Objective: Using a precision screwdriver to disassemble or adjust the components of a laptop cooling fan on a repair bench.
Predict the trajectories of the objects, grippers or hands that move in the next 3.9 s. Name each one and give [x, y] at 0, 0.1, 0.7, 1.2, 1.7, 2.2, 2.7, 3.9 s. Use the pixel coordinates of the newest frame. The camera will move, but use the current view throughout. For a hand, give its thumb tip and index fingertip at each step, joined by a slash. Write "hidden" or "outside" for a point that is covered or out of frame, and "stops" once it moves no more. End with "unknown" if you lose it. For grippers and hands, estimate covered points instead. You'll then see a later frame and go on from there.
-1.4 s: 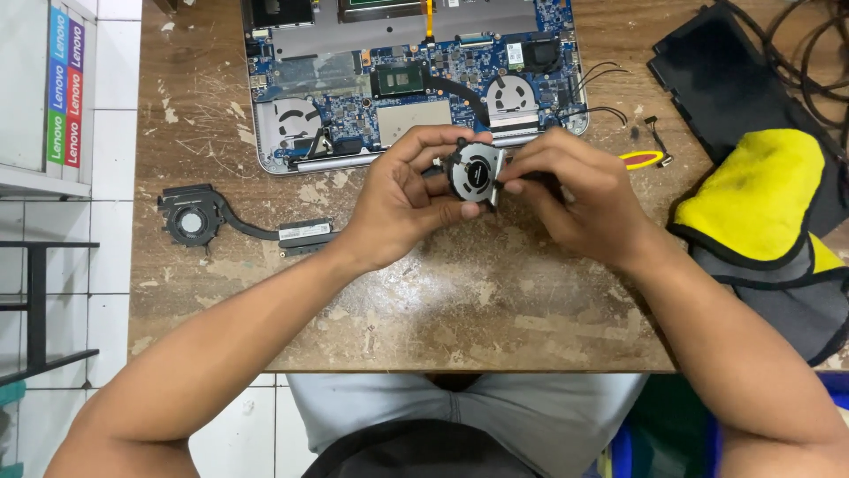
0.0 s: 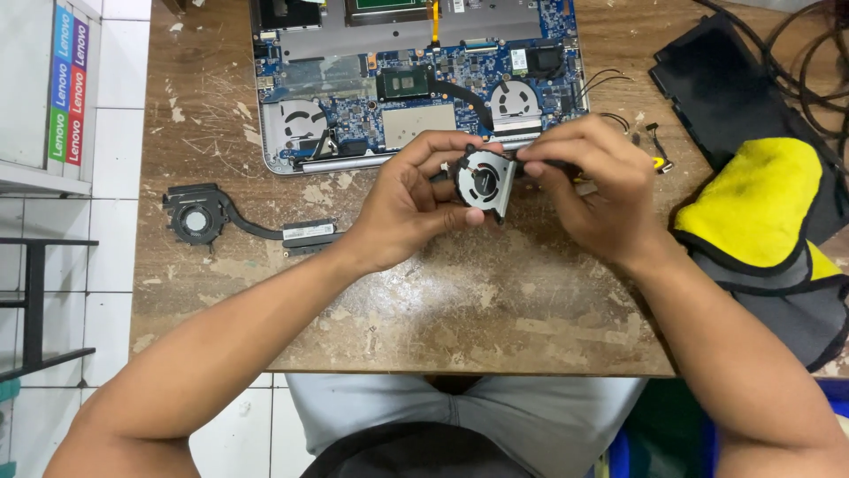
small black and silver laptop fan: [484, 182] [481, 179] [492, 196] [492, 198] [491, 206] [483, 194] [481, 185] [461, 192]
thin black hand tool: [548, 163] [541, 189] [550, 161] [543, 181] [532, 197] [524, 212] [539, 176] [532, 206]
left hand: [484, 211]/[481, 138] [483, 210]/[478, 135] [490, 223]/[492, 148] [489, 226]/[497, 149] [489, 232]/[501, 157] [487, 218]/[493, 147] [481, 204]/[483, 139] [481, 209]/[483, 187]
right hand: [526, 161]/[520, 157] [508, 186]/[505, 184] [535, 150]/[530, 148] [513, 170]/[508, 170] [502, 191]/[497, 188] [491, 211]/[485, 207] [507, 176]/[504, 178] [500, 208]/[496, 206]

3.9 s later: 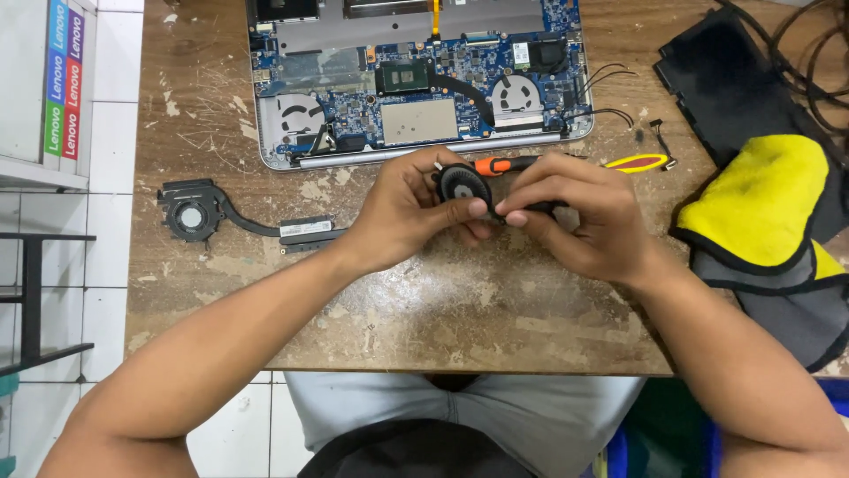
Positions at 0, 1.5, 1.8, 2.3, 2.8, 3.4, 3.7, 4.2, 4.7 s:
thin black hand tool: [536, 207] [555, 175] [548, 186] [548, 177] [541, 169] [540, 184] [534, 188] [532, 190] [525, 177]
left hand: [484, 209]/[485, 187] [490, 204]/[481, 192] [488, 200]/[480, 190] [487, 204]/[481, 197] [488, 202]/[485, 198] [485, 201]/[484, 201] [486, 203]/[486, 203] stops
right hand: [503, 209]/[500, 207] [529, 175]/[522, 173] [517, 186]/[511, 184] [514, 178]/[511, 175] [512, 166]/[506, 165] [503, 175]/[498, 173] [496, 176]/[492, 177] [497, 179]/[492, 181] [502, 178]/[488, 152]

